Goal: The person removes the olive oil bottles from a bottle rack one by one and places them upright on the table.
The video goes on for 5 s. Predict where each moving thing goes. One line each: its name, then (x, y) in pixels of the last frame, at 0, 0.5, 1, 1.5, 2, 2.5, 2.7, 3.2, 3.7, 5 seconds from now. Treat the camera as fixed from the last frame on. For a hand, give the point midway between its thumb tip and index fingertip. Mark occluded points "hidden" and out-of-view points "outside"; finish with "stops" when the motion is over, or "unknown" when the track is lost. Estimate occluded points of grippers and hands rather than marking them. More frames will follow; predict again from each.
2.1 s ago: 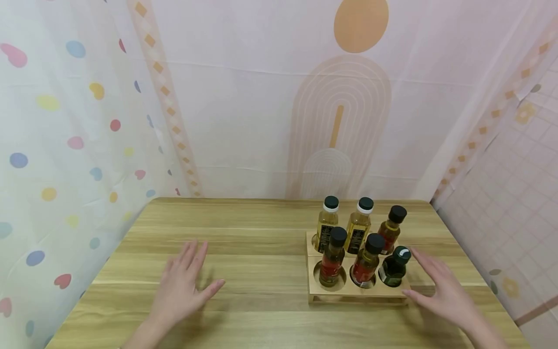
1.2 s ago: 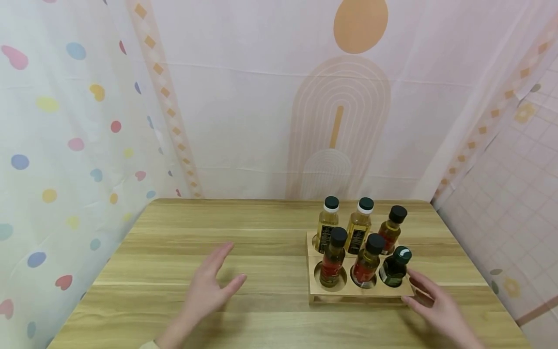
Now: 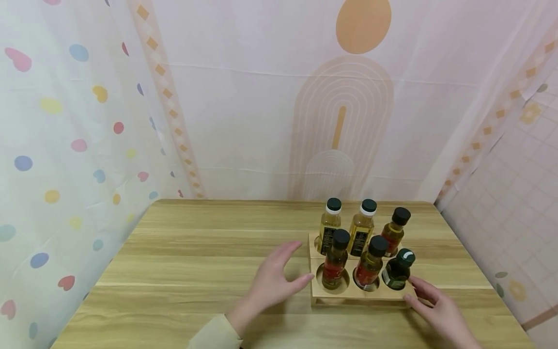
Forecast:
red-labeled olive oil bottle: (336, 260) (336, 260) (336, 260) (336, 260) (336, 261) (335, 261) (330, 254) (300, 239) (261, 229) (218, 219)
left hand: (295, 256) (315, 248) (322, 245) (327, 242) (330, 237) (329, 237) (323, 230) (290, 214) (249, 205) (203, 194)

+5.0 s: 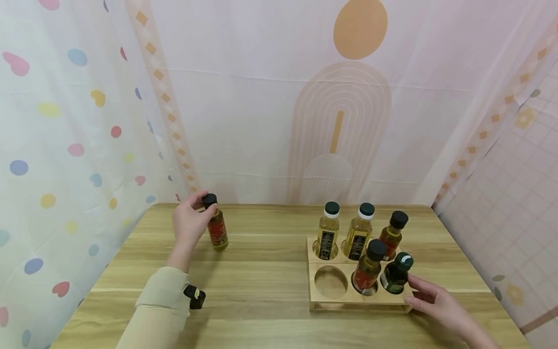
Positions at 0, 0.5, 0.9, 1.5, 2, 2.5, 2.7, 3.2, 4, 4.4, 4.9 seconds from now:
left hand: (201, 198) (196, 199) (194, 201) (196, 220) (225, 233) (259, 240) (271, 243) (299, 253) (341, 261) (348, 256) (353, 250)

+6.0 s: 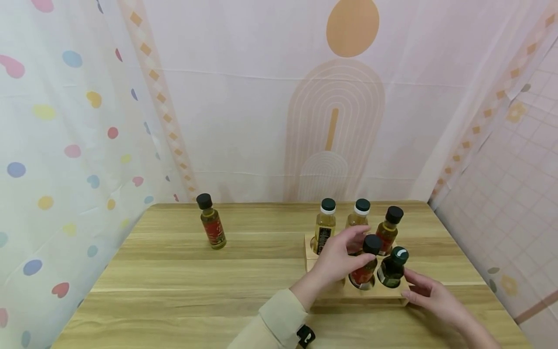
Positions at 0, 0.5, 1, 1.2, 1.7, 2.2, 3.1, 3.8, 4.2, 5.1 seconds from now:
red-labeled olive oil bottle: (364, 263) (364, 263) (362, 251) (352, 247) (313, 238) (276, 235) (222, 239) (206, 240) stops
left hand: (359, 241) (361, 244) (356, 227) (345, 222) (304, 212) (263, 211) (206, 214) (188, 216) stops

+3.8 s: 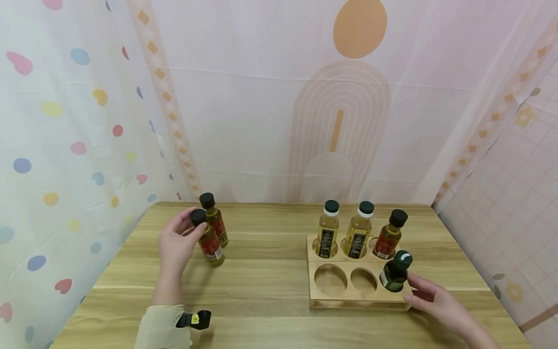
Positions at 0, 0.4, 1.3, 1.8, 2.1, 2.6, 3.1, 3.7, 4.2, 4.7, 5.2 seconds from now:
left hand: (190, 215) (188, 215) (187, 215) (182, 217) (180, 220) (177, 228) (189, 239) (222, 250) (249, 252) (283, 254) (314, 261)

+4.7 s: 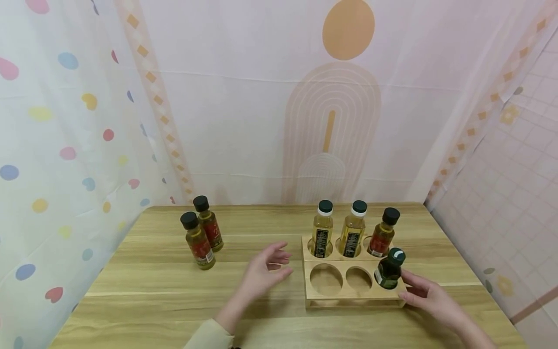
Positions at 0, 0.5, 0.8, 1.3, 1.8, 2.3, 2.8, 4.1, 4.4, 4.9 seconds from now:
dark green olive oil bottle: (389, 269) (389, 269) (389, 269) (389, 269) (389, 269) (389, 269) (389, 268) (395, 264) (391, 260) (365, 257)
left hand: (278, 255) (310, 261) (325, 263) (351, 264) (370, 262) (381, 258) (384, 257) (390, 246) (386, 243) (359, 238)

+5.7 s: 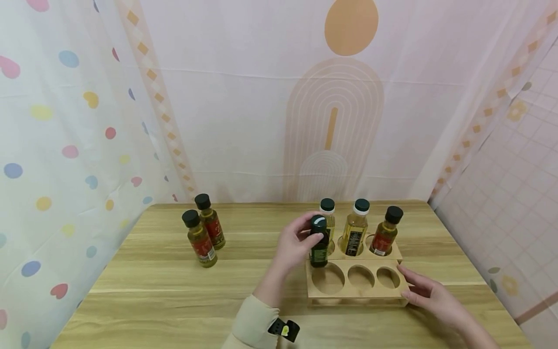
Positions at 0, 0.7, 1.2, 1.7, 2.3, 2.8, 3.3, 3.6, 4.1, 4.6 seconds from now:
dark green olive oil bottle: (319, 242) (288, 244) (267, 247) (239, 254) (207, 263) (194, 264) stops
left hand: (309, 224) (277, 226) (254, 229) (226, 235) (194, 245) (178, 246) (178, 249) (179, 250) (177, 252) (179, 245)

